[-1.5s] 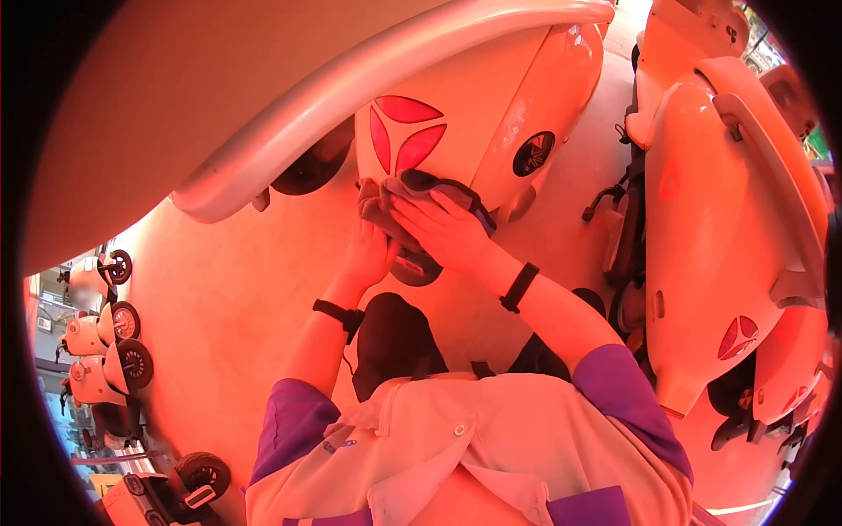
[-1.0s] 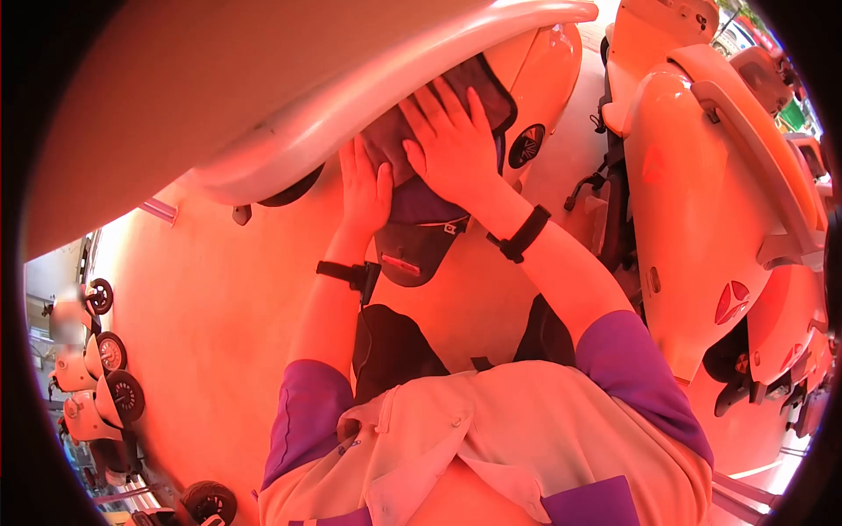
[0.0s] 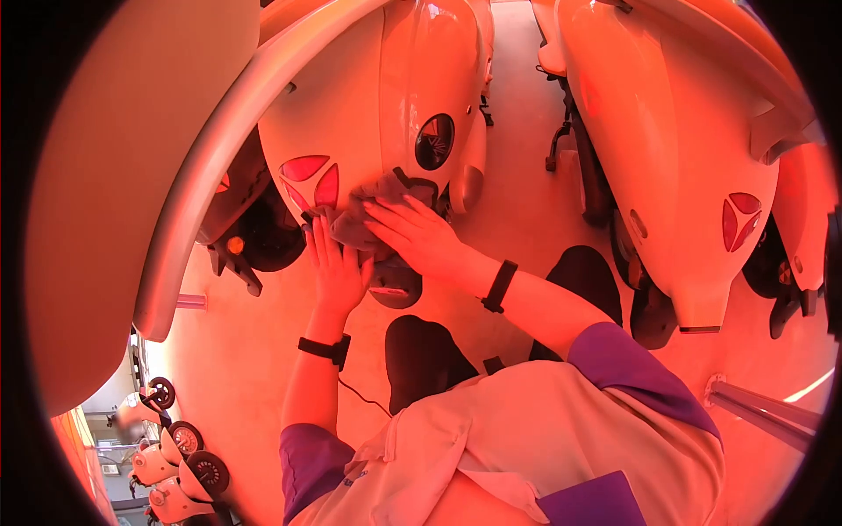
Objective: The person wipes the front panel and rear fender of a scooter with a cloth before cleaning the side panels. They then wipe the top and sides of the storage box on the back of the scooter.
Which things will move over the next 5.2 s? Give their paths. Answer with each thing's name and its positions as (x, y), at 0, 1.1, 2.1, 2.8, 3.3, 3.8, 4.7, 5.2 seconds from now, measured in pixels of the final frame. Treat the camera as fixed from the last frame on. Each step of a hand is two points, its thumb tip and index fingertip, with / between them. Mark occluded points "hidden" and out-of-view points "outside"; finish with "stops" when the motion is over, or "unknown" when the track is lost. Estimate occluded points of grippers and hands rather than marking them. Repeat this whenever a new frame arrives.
dark gray and purple cleaning cloth: (382, 217) (407, 205) (416, 156) (405, 135) (406, 113) (399, 108) (381, 199) (373, 274)
left hand: (369, 254)/(350, 224) (406, 233)/(413, 200) (396, 203)/(398, 160) (375, 178)/(361, 131) (380, 175)/(364, 133) (372, 173)/(340, 140) (373, 250)/(367, 232) (364, 284)/(358, 261)
right hand: (393, 243)/(369, 219) (446, 204)/(441, 178) (443, 151)/(446, 113) (406, 153)/(411, 108) (396, 119)/(412, 61) (382, 118)/(382, 65) (384, 233)/(364, 219) (388, 288)/(369, 275)

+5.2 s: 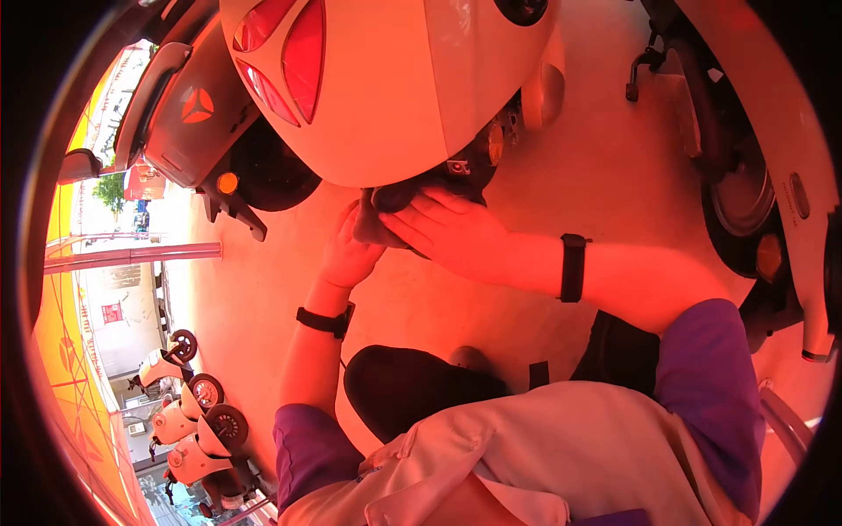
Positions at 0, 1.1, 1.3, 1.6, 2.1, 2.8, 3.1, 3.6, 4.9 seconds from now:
dark gray and purple cleaning cloth: (401, 210) (462, 221) (455, 195) (481, 215) (450, 190) (460, 194) (469, 191) (464, 185) (438, 232)
left hand: (387, 226)/(379, 190) (443, 232)/(454, 217) (438, 223)/(442, 196) (458, 231)/(474, 206) (419, 214)/(412, 170) (435, 214)/(429, 179) (434, 231)/(433, 198) (439, 209)/(439, 167) (428, 250)/(435, 242)
right hand: (425, 234)/(393, 213) (503, 242)/(487, 234) (513, 189)/(498, 175) (516, 226)/(508, 219) (490, 194)/(450, 171) (496, 183)/(459, 164) (502, 175)/(474, 146) (499, 170)/(473, 148) (474, 260)/(453, 249)

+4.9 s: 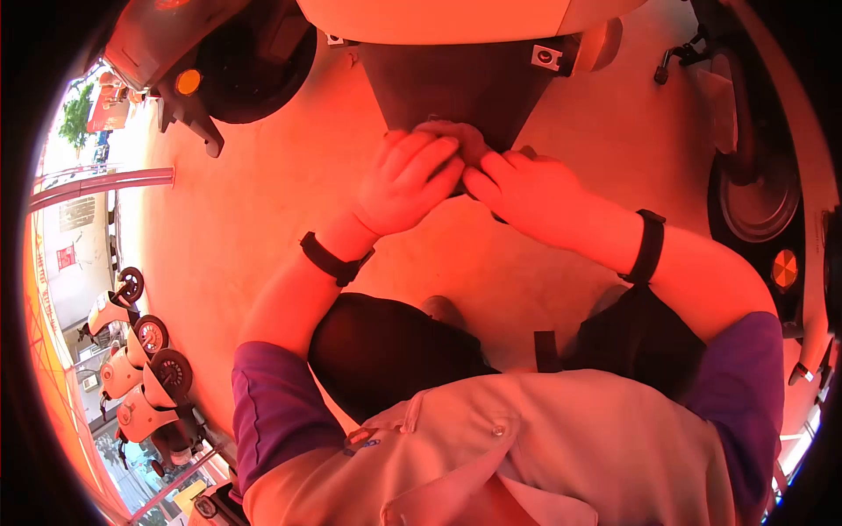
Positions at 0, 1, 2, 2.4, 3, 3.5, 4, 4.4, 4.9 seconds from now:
dark gray and purple cleaning cloth: (460, 147) (403, 117) (372, 90) (384, 95) (372, 84) (403, 122) (376, 88) (379, 84) (401, 100)
left hand: (443, 168)/(458, 157) (388, 128)/(385, 105) (348, 99)/(333, 71) (367, 113)/(363, 84) (360, 96)/(352, 68) (387, 129)/(376, 106) (364, 103)/(357, 79) (377, 94)/(362, 59) (375, 108)/(366, 83)
right hand: (497, 192)/(477, 172) (438, 149)/(407, 120) (439, 114)/(377, 95) (438, 125)/(379, 111) (423, 110)/(366, 95) (468, 134)/(414, 122) (413, 103)/(356, 94) (434, 114)/(373, 75) (481, 142)/(416, 102)

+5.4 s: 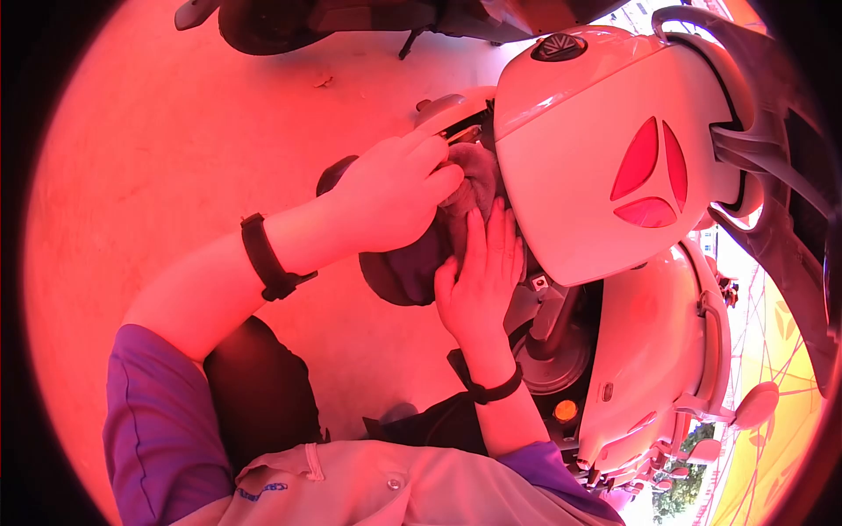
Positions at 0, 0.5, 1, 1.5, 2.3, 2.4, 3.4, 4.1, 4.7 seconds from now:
dark gray and purple cleaning cloth: (450, 204) (449, 199) (445, 216) (443, 216) (437, 258) (429, 283) (485, 249) (454, 267) (413, 290)
left hand: (423, 191)/(448, 178) (422, 196)/(435, 188) (416, 225)/(432, 212) (416, 212)/(438, 191) (409, 246)/(429, 233) (402, 272)/(414, 260) (450, 224)/(492, 216) (427, 261)/(446, 255) (388, 264)/(408, 261)
right hand: (459, 261)/(478, 207) (445, 234)/(480, 177) (455, 245)/(465, 190) (465, 240)/(458, 195) (454, 286)/(452, 259) (445, 310)/(440, 294) (493, 299)/(502, 272) (471, 308)/(483, 274) (436, 324)/(433, 286)

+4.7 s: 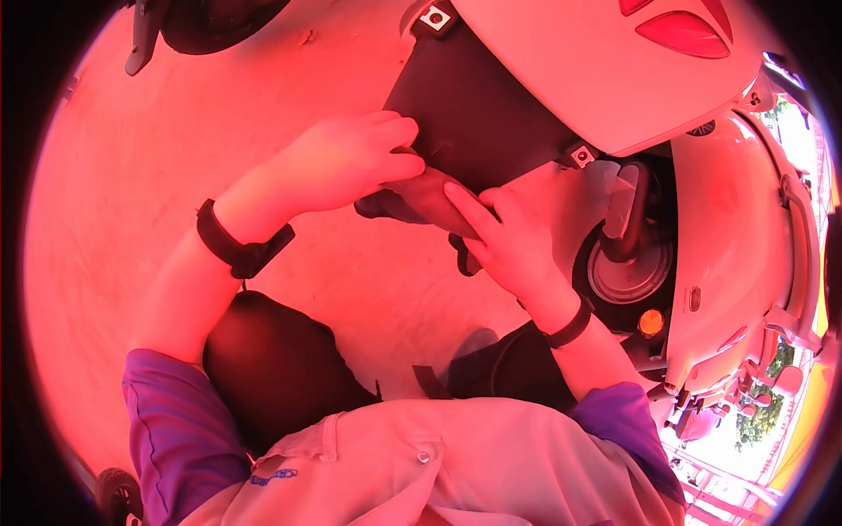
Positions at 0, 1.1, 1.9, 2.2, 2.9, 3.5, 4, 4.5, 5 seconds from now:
dark gray and purple cleaning cloth: (424, 197) (427, 199) (412, 194) (435, 206) (407, 191) (389, 181) (442, 216) (386, 178) (418, 216)
left hand: (384, 176)/(403, 166) (376, 174)/(421, 172) (368, 169)/(406, 156) (390, 188)/(424, 175) (363, 156)/(400, 152) (347, 145)/(388, 138) (403, 193)/(429, 186) (336, 151)/(373, 142) (383, 193)/(392, 185)
right hand: (469, 233)/(446, 187) (461, 236)/(447, 181) (440, 225)/(426, 167) (469, 231)/(452, 186) (445, 228)/(422, 177) (423, 212)/(406, 156) (464, 237)/(455, 188) (419, 212)/(399, 162) (450, 246)/(433, 202)

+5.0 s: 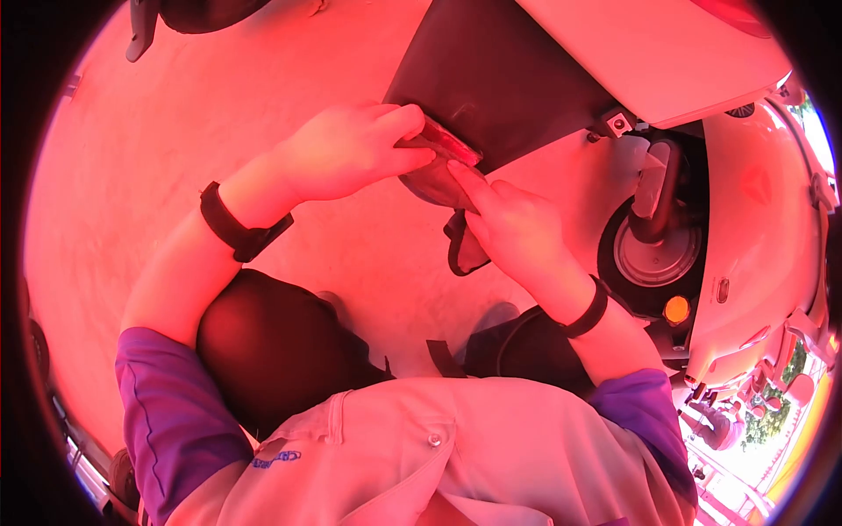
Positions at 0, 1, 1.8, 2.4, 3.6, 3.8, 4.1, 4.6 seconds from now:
dark gray and purple cleaning cloth: (437, 184) (424, 158) (449, 144) (452, 142) (444, 153) (421, 178) (460, 143) (547, 120)
left hand: (397, 159)/(407, 150) (376, 126)/(408, 111) (395, 117)/(440, 95) (405, 115)/(447, 94) (414, 140)/(443, 116) (394, 148)/(426, 131) (415, 126)/(448, 99) (353, 26)/outside
right hand: (472, 217)/(454, 169) (465, 202)/(444, 146) (496, 177)/(485, 128) (487, 191)/(484, 140) (474, 187)/(484, 132) (452, 210)/(454, 156) (482, 174)/(494, 124) (572, 206)/(613, 144)

